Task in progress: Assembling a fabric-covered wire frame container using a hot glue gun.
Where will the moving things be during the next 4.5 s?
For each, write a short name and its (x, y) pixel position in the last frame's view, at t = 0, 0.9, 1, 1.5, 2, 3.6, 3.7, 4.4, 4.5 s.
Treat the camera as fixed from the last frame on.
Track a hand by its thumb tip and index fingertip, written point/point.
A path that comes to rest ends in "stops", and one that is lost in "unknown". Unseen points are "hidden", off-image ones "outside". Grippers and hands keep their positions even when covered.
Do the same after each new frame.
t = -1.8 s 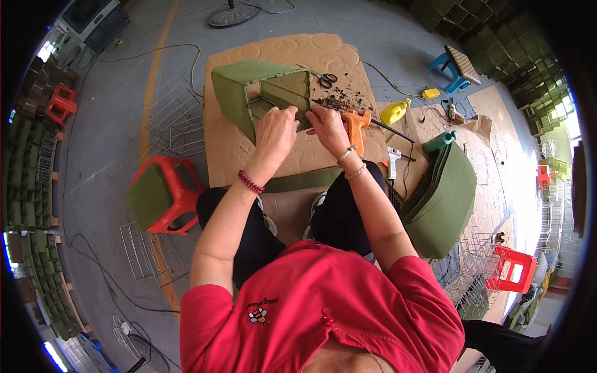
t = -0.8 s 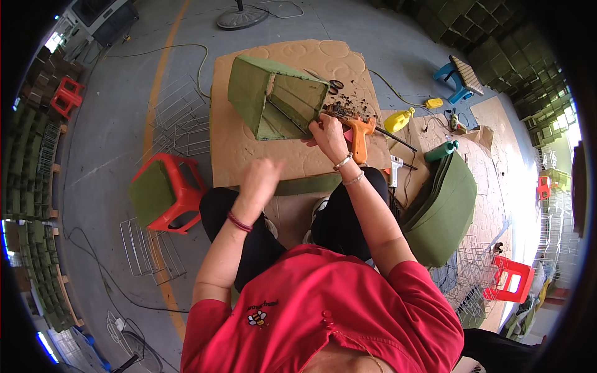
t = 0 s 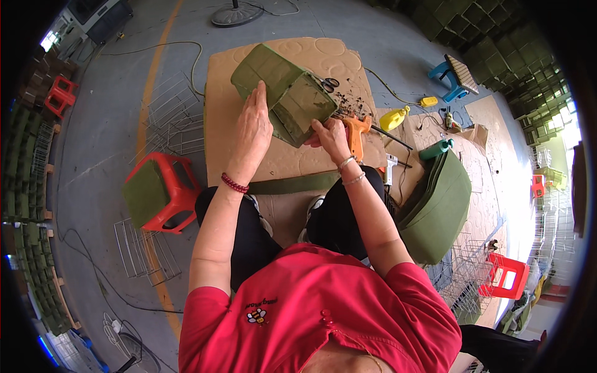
green fabric-covered wire frame container: (283, 93) (284, 120) (294, 119) (286, 122) (277, 89) (270, 101) (271, 101) (281, 100) (274, 105)
left hand: (259, 115)/(257, 85) (253, 152)/(253, 131) (263, 155)/(263, 131) (258, 130)/(249, 130) (267, 124)/(256, 106) (230, 77)/(226, 66) (231, 77)/(226, 67) (243, 73)/(242, 67) (236, 82)/(235, 75)
right hand: (314, 120)/(316, 134) (327, 130)/(318, 126) (326, 121)/(318, 120) (304, 125)/(305, 117) (308, 118)/(316, 85) (310, 97)/(312, 72) (318, 97)/(320, 75) (357, 136)/(358, 124) (353, 139)/(354, 124)

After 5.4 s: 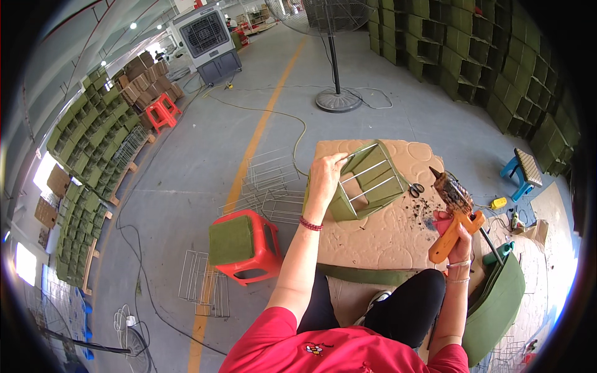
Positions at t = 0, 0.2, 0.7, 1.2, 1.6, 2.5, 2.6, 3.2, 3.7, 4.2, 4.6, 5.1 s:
green fabric-covered wire frame container: (362, 181) (367, 191) (372, 200) (374, 211) stops
orange hot glue gun: (459, 210) (446, 227) (423, 264) (394, 283) (390, 283) (387, 281) (386, 280) (386, 273) (386, 267) (388, 263) stops
left hand: (345, 160)/(344, 153) (353, 168)/(350, 162) (356, 183)/(354, 177) (357, 194)/(358, 185) (358, 197)/(360, 188) stops
right hand: (459, 225)/(449, 210) (453, 240)/(437, 235) (420, 284)/(417, 260) (386, 302)/(386, 282) (383, 300)/(382, 289) (382, 295)/(381, 290) (381, 294)/(381, 289) (381, 287)/(381, 283) (381, 284)/(381, 279) (381, 279)/(382, 272) stops

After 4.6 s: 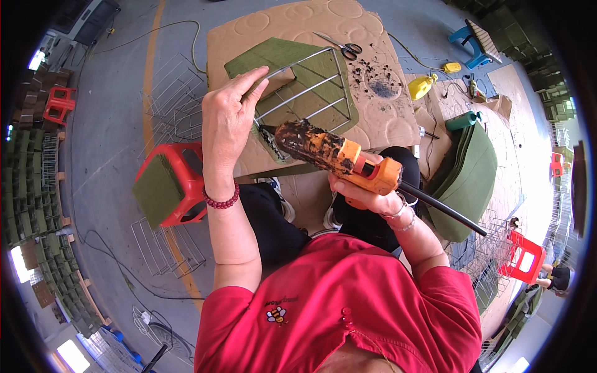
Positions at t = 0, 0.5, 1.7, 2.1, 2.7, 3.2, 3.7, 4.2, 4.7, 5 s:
orange hot glue gun: (339, 158) (340, 158) (350, 177) (352, 177) (365, 176) (361, 177) (373, 175) (374, 166) (377, 172) (376, 167)
right hand: (334, 184)/(335, 176) (337, 187)/(337, 178) (346, 205)/(344, 187) (350, 206)/(348, 193) (358, 200)/(359, 185) (353, 204)/(352, 189) (364, 198)/(366, 189) (369, 191)/(370, 182) (370, 193)/(371, 185) (368, 190)/(368, 179)

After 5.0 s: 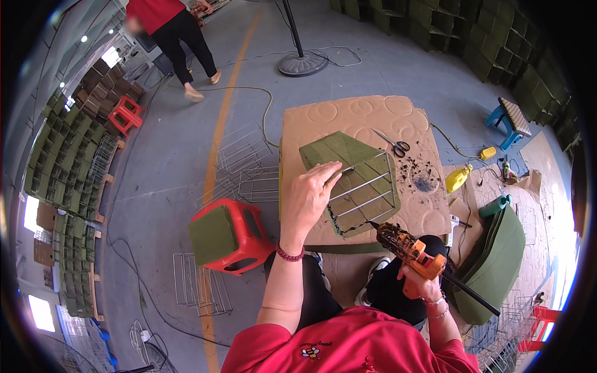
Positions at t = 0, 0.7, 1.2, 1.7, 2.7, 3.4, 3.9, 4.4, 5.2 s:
orange hot glue gun: (411, 252) (409, 252) (411, 256) (414, 254) (420, 252) (416, 255) (425, 252) stops
right hand: (403, 270)/(404, 261) (399, 270)/(402, 264) (401, 273)/(403, 267) (404, 269)/(405, 269) (409, 268)/(409, 261) (407, 270)/(407, 263) (416, 265)/(414, 258) stops

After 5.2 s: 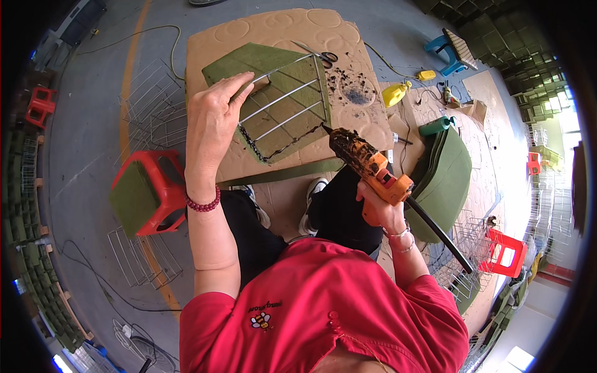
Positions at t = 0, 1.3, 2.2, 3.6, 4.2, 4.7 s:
orange hot glue gun: (370, 168) (378, 159) (381, 152) (381, 151) (383, 144) (382, 146)
left hand: (249, 89)/(249, 75) (262, 87)/(263, 74) (259, 91)/(262, 76) stops
right hand: (357, 186)/(360, 179) (363, 179)/(365, 175) (365, 169)/(367, 170) (365, 169)/(368, 163) (366, 162)/(366, 163) (366, 164)/(367, 166)

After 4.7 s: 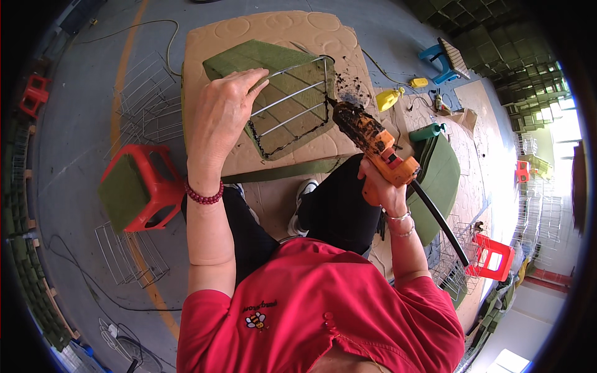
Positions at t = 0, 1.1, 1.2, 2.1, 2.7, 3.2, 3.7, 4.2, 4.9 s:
green fabric-covered wire frame container: (276, 96) (279, 94) (277, 93) (275, 93) (265, 87) (239, 67) (246, 95) (227, 93) (231, 95)
orange hot glue gun: (377, 145) (374, 161) (370, 160) (385, 143) (366, 107) (343, 111) (359, 120) stops
left hand: (262, 84)/(263, 70) (263, 80)/(264, 67) (262, 79)/(263, 66) (254, 76)/(256, 64) (232, 48)/(225, 47) (214, 33)/(216, 42) (215, 45)/(216, 52) (204, 54)/(202, 58) (206, 56)/(203, 58)
right hand: (361, 162)/(361, 164) (359, 175)/(359, 177) (358, 174)/(358, 177) (369, 160)/(366, 156) (364, 120)/(371, 112) (343, 133)/(353, 105) (370, 117)/(374, 114) (395, 106)/(391, 111) (389, 92)/(386, 99)

